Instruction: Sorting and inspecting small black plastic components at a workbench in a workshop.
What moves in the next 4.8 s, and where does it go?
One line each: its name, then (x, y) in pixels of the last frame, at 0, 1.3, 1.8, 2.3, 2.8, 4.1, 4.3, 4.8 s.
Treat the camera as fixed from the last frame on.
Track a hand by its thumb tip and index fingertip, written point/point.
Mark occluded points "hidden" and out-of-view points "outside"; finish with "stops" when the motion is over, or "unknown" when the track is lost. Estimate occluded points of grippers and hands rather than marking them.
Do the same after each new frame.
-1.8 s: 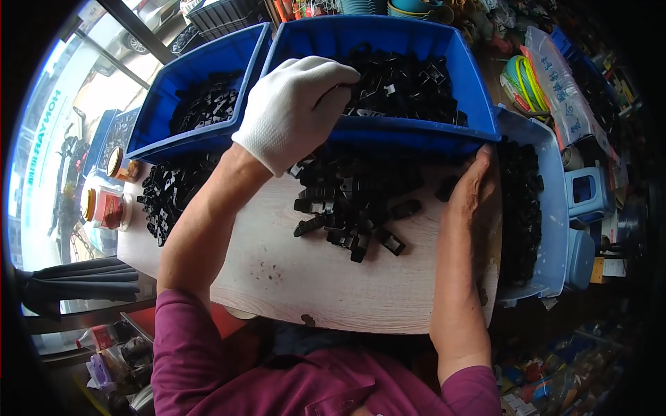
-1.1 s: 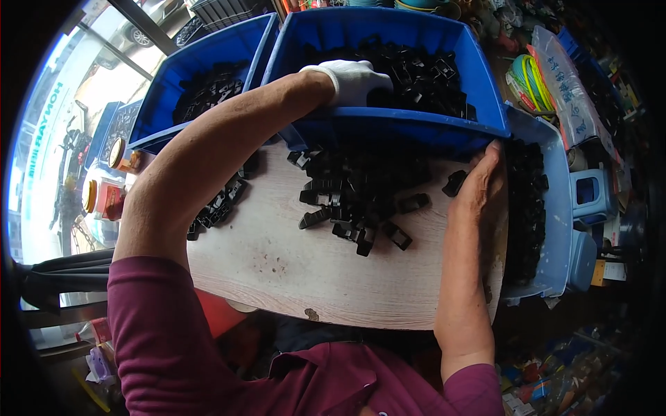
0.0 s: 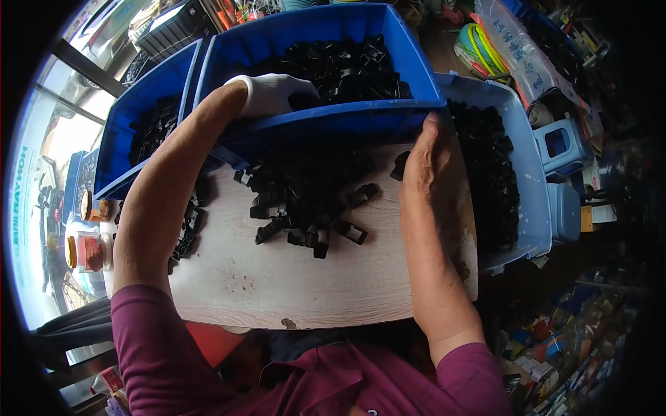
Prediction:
handful of black plastic clips: (303, 101) (294, 95) (295, 87) (289, 59) (281, 69) hidden hidden hidden
left hand: (302, 121)/(316, 97) (300, 118)/(315, 100) (298, 107)/(310, 85) (297, 82)/(310, 47) (299, 86)/(305, 29) (325, 164)/(335, 148) (291, 92)/(307, 71) (326, 109)/(349, 92)
right hand: (431, 115)/(425, 112) (411, 121)/(414, 113) (431, 111)/(417, 116) (432, 112)/(426, 106) stops

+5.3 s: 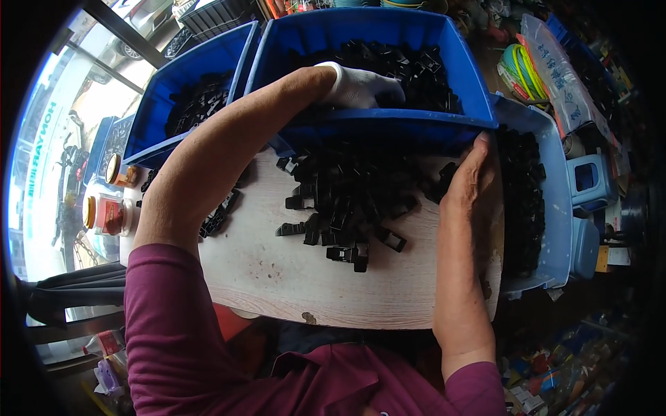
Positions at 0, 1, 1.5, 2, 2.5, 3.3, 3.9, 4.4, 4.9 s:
handful of black plastic clips: hidden (387, 93) (383, 91) (385, 71) (352, 75) hidden hidden hidden hidden
left hand: (382, 116)/(400, 98) (395, 118)/(410, 104) (388, 120)/(400, 109) (388, 87)/(400, 77) (364, 86)/(378, 58) (354, 162)/(373, 152) (376, 115)/(358, 72) (373, 109)/(354, 95) (367, 116)/(367, 99)
right hand: (482, 133)/(481, 126) (464, 142)/(472, 128) (475, 131)/(463, 134) (479, 132)/(465, 134) (484, 137)/(473, 129) (482, 133)/(478, 127) (510, 153)/(504, 139) (495, 135)/(490, 131) (495, 136)/(491, 132)

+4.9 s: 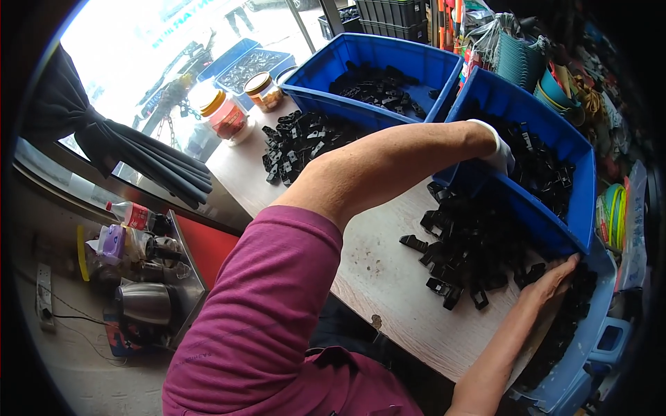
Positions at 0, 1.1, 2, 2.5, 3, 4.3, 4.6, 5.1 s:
handful of black plastic clips: hidden hidden hidden (526, 151) (531, 158) (461, 182) (458, 197) hidden
left hand: (503, 189)/(506, 174) (512, 194)/(523, 182) (516, 191)/(529, 176) (521, 172)/(529, 162) (532, 179)/(543, 161) (457, 194)/(466, 170) (450, 208)/(461, 183) (446, 210)/(472, 182)

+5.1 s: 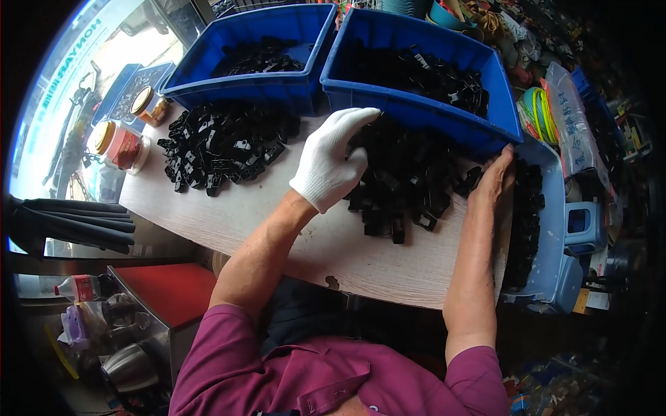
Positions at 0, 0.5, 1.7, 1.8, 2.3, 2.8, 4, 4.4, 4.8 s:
black plastic buckle frame: hidden hidden (402, 173) (403, 176) (390, 196) (414, 197) (384, 208) (314, 213) (309, 203)
black plastic clip insert: hidden hidden hidden hidden hidden hidden (282, 189) (297, 214) (301, 202)
left hand: (355, 147)/(372, 110) (372, 125)/(366, 123) (377, 161)/(395, 136) (379, 167)/(397, 141) (368, 192)/(381, 167) (279, 171)/(267, 169) (280, 200)/(278, 179) (293, 223)/(298, 204) (293, 210)/(298, 191)
right hand: (511, 144)/(507, 143) (515, 145)/(504, 143) (398, 187)/(409, 170) (396, 189)/(406, 172) (375, 204)/(383, 191) (399, 198)/(402, 198) (366, 217)/(375, 208) (302, 228)/(315, 216) (301, 218)/(318, 202)

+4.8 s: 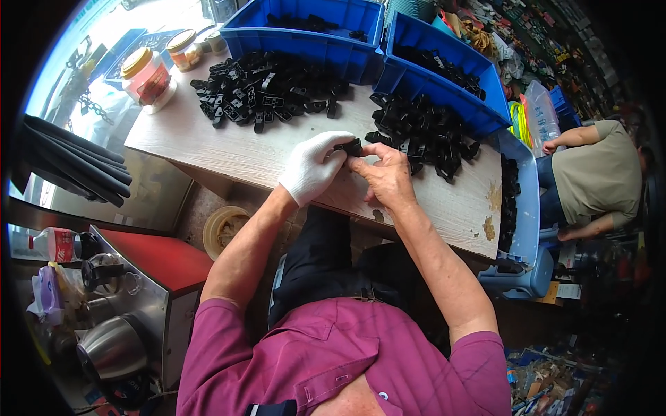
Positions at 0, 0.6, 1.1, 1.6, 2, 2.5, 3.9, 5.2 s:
black plastic clip insert: (348, 148) (355, 151) (364, 152) (356, 160) (357, 163) hidden hidden hidden
black plastic buckle frame: hidden hidden hidden hidden hidden hidden (405, 176) (388, 167)
left hand: (341, 153)/(349, 136) (348, 154)/(353, 141) (359, 166)/(358, 145) (364, 168)/(360, 150) (363, 173)/(358, 153) (388, 196)/(387, 178) (396, 179)/(394, 161) (390, 170)/(394, 160)
right hand: (348, 161)/(357, 153) (356, 154)/(362, 147) (359, 157)/(362, 156) (362, 157)/(363, 154) (362, 160)/(364, 158) (412, 144)/(410, 145) (475, 179)/(469, 182) (394, 175)/(391, 174)

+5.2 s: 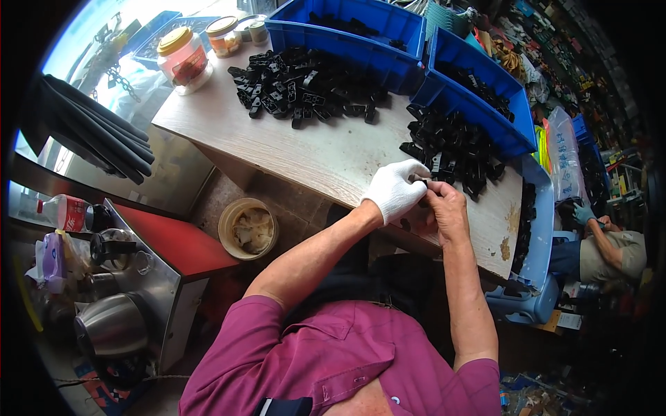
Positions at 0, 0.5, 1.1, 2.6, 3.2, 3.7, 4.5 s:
black plastic buckle frame: (418, 179) (418, 180) (411, 178) (409, 180) (404, 179) (407, 186) (440, 198)
black plastic clip insert: hidden hidden hidden (310, 138) (343, 151) hidden hidden
left hand: (421, 181)/(425, 173) (409, 165)/(414, 159) (340, 138)/(342, 122) (292, 135)/(310, 122) (336, 158)/(346, 140) (391, 184)/(405, 179) (312, 131)/(328, 115)
right hand: (423, 187)/(420, 186) (411, 186)/(416, 177) (410, 183)/(414, 182) (409, 183)/(412, 185) (404, 184)/(409, 183) (401, 189)/(404, 182) (443, 205)/(445, 200)

